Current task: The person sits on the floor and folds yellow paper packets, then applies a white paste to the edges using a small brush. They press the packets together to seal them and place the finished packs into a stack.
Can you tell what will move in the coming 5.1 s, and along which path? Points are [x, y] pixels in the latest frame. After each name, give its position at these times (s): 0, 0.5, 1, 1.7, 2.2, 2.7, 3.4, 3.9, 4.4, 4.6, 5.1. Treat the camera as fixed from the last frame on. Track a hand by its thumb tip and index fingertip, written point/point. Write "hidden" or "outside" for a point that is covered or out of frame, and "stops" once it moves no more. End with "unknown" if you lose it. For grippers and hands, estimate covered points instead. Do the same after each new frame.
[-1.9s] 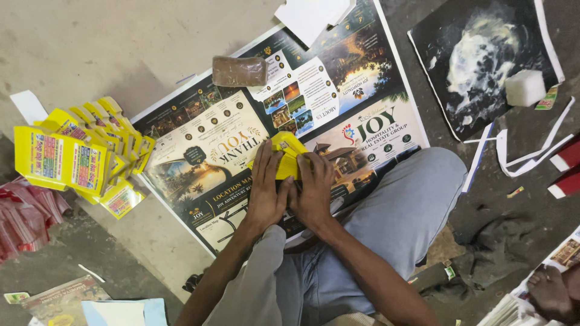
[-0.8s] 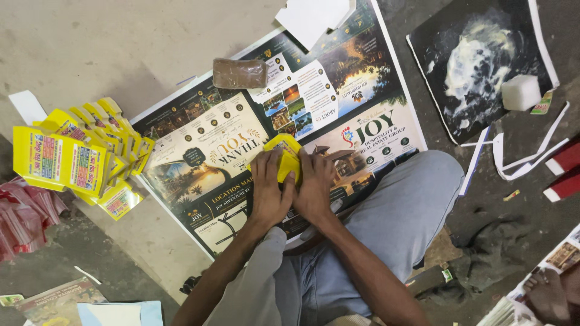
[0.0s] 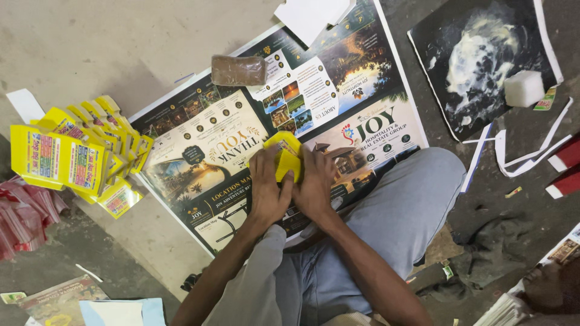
right hand: [291, 176]/[301, 150] [290, 174]/[300, 151] [290, 175]/[300, 152] [289, 178]/[306, 145] [291, 179]/[301, 150] [294, 182]/[303, 153] [301, 166]/[303, 151] stops

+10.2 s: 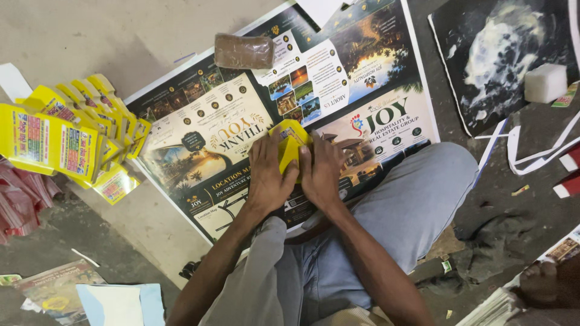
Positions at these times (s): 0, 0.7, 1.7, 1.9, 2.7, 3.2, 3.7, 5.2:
right hand: [304, 151]/[306, 140] [306, 150]/[306, 140] [305, 153]/[304, 142] [303, 151]/[304, 141] [320, 180]/[318, 162] [307, 153]/[310, 142] stops

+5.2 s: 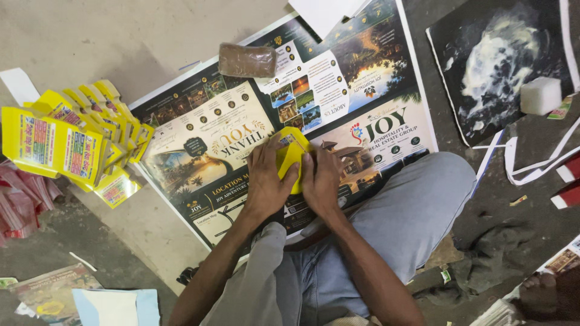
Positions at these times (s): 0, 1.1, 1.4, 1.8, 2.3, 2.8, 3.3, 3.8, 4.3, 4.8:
left hand: [295, 166]/[285, 141] [295, 168]/[285, 144] [295, 167]/[285, 144] [294, 168]/[283, 144] [294, 168]/[284, 144] [293, 169]/[282, 141] [293, 168]/[283, 143] [292, 163]/[276, 132] [288, 180]/[280, 145] [304, 149]/[292, 139]
right hand: [307, 158]/[309, 148] [304, 162]/[307, 149] [304, 163]/[307, 151] [303, 164]/[308, 149] [303, 161]/[306, 150] [303, 160]/[310, 144] [301, 165]/[306, 149] [301, 159]/[314, 136] [286, 181]/[310, 140] [303, 154]/[310, 146]

